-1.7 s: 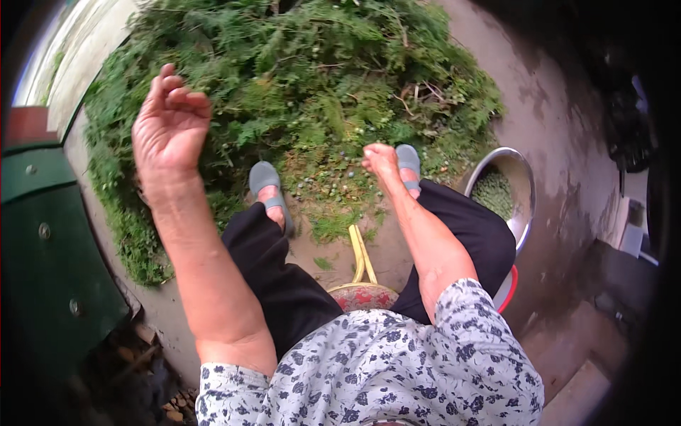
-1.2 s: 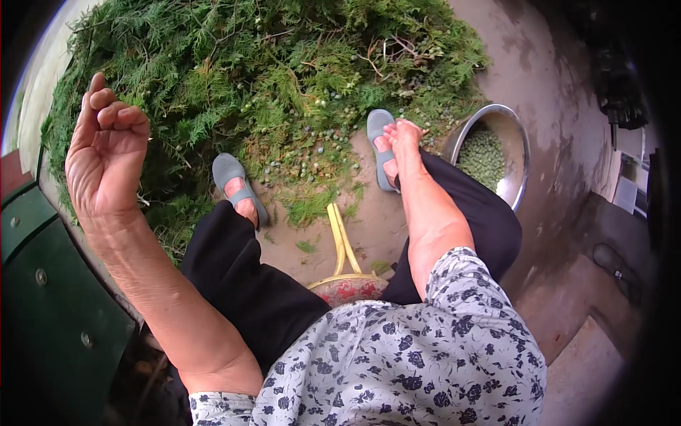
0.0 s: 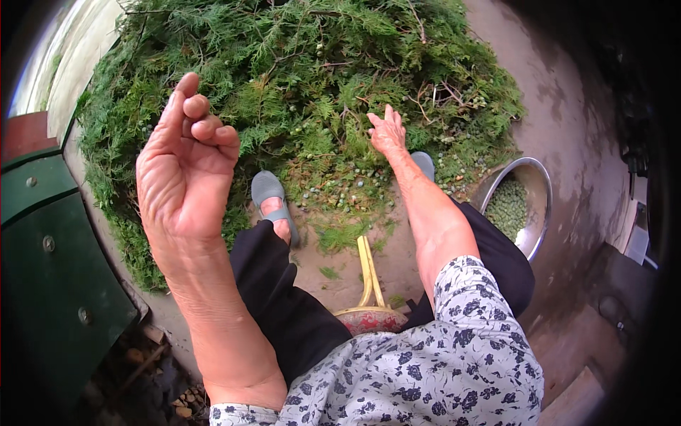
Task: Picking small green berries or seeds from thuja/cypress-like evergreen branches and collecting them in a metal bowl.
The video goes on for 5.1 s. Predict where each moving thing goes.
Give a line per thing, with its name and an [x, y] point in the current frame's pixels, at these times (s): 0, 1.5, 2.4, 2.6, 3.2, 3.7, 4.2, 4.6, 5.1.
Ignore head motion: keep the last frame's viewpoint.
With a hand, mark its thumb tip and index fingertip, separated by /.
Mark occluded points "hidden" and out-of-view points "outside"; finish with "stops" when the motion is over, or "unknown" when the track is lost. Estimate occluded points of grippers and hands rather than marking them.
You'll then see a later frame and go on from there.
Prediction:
yellow-green thuja sprig with berry cluster: hidden [393, 195] [338, 36] [355, 37] [396, 43] [406, 68] [387, 53] [395, 56] [358, 49]
left hand: [172, 97]/[191, 79] [391, 162]/[391, 115] [341, 112]/[327, 94] [368, 124]/[343, 93] [403, 126]/[378, 98] [401, 144]/[381, 121] [384, 134]/[361, 109] [397, 133]/[370, 108] [379, 124]/[354, 107]
right hand: [370, 131]/[370, 115] [390, 141]/[382, 127] [462, 72]/[466, 39] [434, 96]/[438, 66] [460, 75]/[463, 66] [538, 63]/[538, 61] [493, 61]/[466, 75] [463, 70]/[462, 76] [483, 72]/[470, 68]

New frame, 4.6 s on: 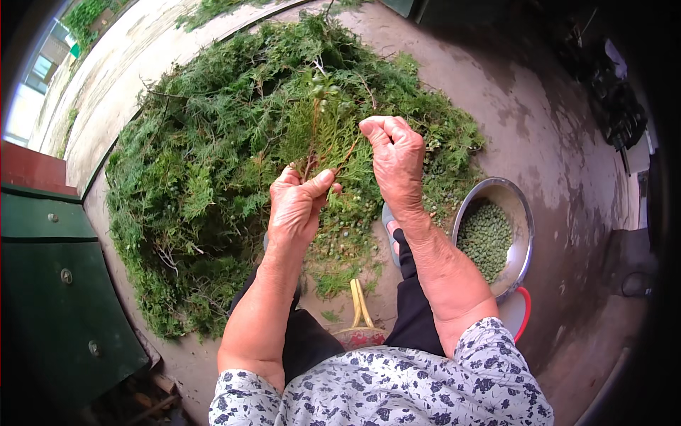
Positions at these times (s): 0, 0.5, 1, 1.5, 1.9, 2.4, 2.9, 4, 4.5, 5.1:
yellow-green thuja sprig with berry cluster: [322, 128] [303, 129] [325, 138] [304, 171] [310, 187] [317, 200] [316, 199] [323, 195] stops
handful of green berries: hidden [373, 148] hidden hidden hidden hidden hidden [349, 183] [350, 156] [361, 154]
left hand: [331, 172]/[317, 161] [320, 169]/[307, 162] [330, 172]/[326, 162] [303, 157]/[304, 151] [320, 166]/[317, 157] [321, 175]/[323, 167] [327, 175]/[326, 170] [321, 174]/[329, 180] [311, 191]/[324, 170] [330, 206]/[340, 180]
right hand: [361, 124]/[365, 128] [374, 121]/[370, 121] [327, 157]/[326, 145] [327, 156]/[334, 149] [319, 165]/[318, 140] [331, 178]/[323, 156] [329, 170]/[329, 164] [338, 149]/[326, 159] [361, 133]/[350, 143] [333, 171]/[325, 157]

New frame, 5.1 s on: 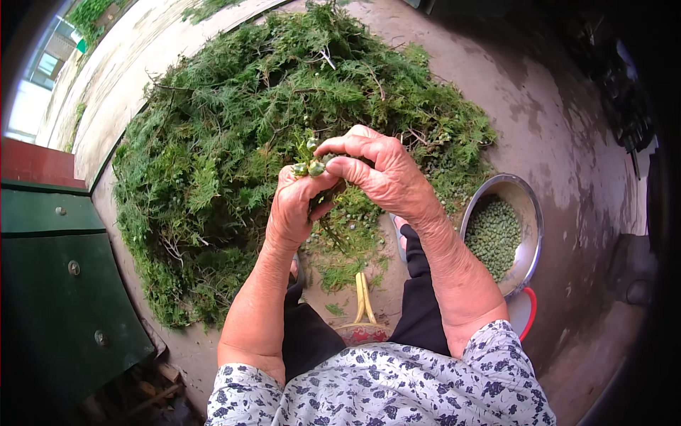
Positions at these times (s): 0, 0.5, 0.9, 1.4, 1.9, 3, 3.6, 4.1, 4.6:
yellow-green thuja sprig with berry cluster: [325, 194] [323, 188] [325, 187] [337, 197] [333, 190] [309, 161] [313, 150] [316, 152] [261, 116]
handful of green berries: [362, 149] [372, 147] [374, 157] [357, 147] [395, 150] [516, 202] hidden hidden hidden
left hand: [331, 201]/[340, 175] [334, 183]/[339, 164] [341, 186]/[341, 178] [350, 208]/[353, 182] [339, 163]/[339, 185] [265, 141]/[293, 128] [269, 139]/[293, 121] [247, 145]/[264, 124] [180, 186]/[192, 175]
right hand: [332, 166]/[324, 152] [380, 115]/[366, 124] [362, 133]/[357, 138] [342, 160]/[333, 139] [383, 118]/[378, 125] [519, 181]/[516, 178] [525, 203]/[525, 195] [352, 196]/[348, 201] [301, 155]/[296, 154]

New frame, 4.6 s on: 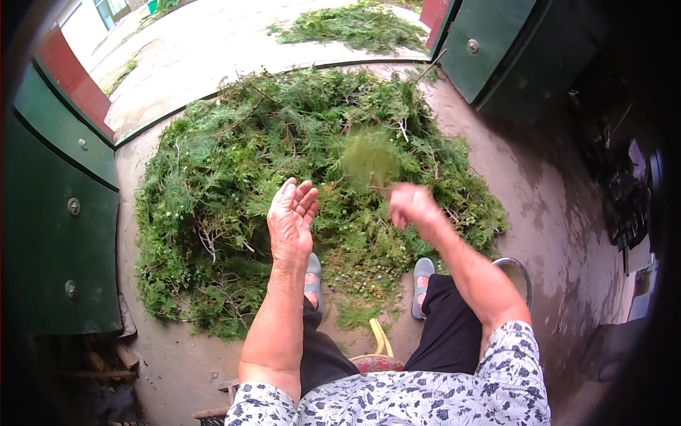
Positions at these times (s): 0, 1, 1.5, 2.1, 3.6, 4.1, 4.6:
small light-green thuja sprig: hidden hidden hidden hidden [364, 290] [377, 325] [385, 331]
left hand: [288, 185]/[294, 181] [262, 220]/[270, 219] [287, 190]/[294, 192] [291, 192]/[300, 185] [367, 295]/[365, 290] [380, 330]/[376, 316] [386, 340]/[381, 318]
right hand: [393, 202]/[386, 199] [375, 304]/[372, 302] [383, 307]/[381, 306] [377, 295]/[375, 292] [374, 324]/[376, 329] [390, 333]/[388, 319] [396, 340]/[392, 333]

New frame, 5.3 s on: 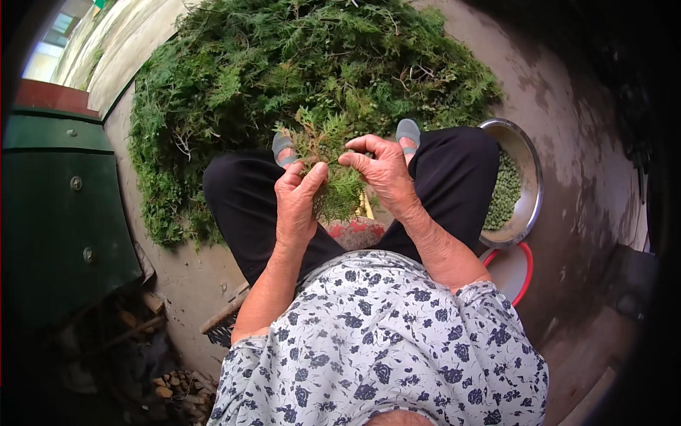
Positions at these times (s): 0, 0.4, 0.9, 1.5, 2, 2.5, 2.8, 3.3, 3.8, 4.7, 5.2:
small light-green thuja sprig: [330, 162] [329, 168] [322, 160] [331, 116] outside hidden hidden hidden hidden hidden hidden
forked green thuja branch: hidden hidden hidden hidden hidden hidden hidden [170, 122] [162, 120] [201, 75] [296, 39]
left hand: [321, 168]/[323, 157] [313, 165]/[314, 165] [301, 153]/[299, 153] [288, 151]/[283, 144] [296, 153]/[295, 147] [301, 154]/[303, 143] [226, 171]/[231, 159] [205, 167]/[202, 169] [175, 131]/[173, 136] [207, 113]/[209, 114] [288, 116]/[292, 115]
right hand: [342, 157]/[343, 153] [461, 111]/[464, 100] [497, 141]/[495, 131] [361, 152]/[370, 156] [320, 9]/[328, 0] [328, 138]/[324, 138] [353, 133]/[349, 129] [351, 141]/[349, 139] [354, 146]/[352, 142] [337, 137]/[335, 136] [313, 85]/[307, 74]

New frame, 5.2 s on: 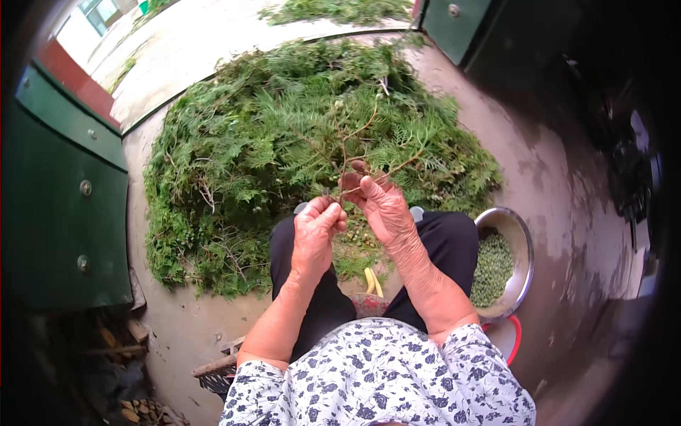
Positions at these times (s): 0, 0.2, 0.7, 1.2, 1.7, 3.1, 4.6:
forked green thuja branch: [356, 138] [368, 168] [363, 209] [351, 224] [344, 233] [348, 235] [355, 237]
left hand: [334, 203]/[336, 202] [355, 229]/[356, 232] [351, 222]/[348, 216] [337, 225]/[335, 219] [342, 235]/[338, 224] [355, 243]/[351, 233] [363, 248]/[355, 230]
right hand: [363, 182]/[355, 168] [377, 208]/[369, 195] [367, 253]/[361, 245] [373, 257]/[368, 254] [364, 231]/[361, 223] [358, 242]/[361, 237] [370, 230]/[368, 221]

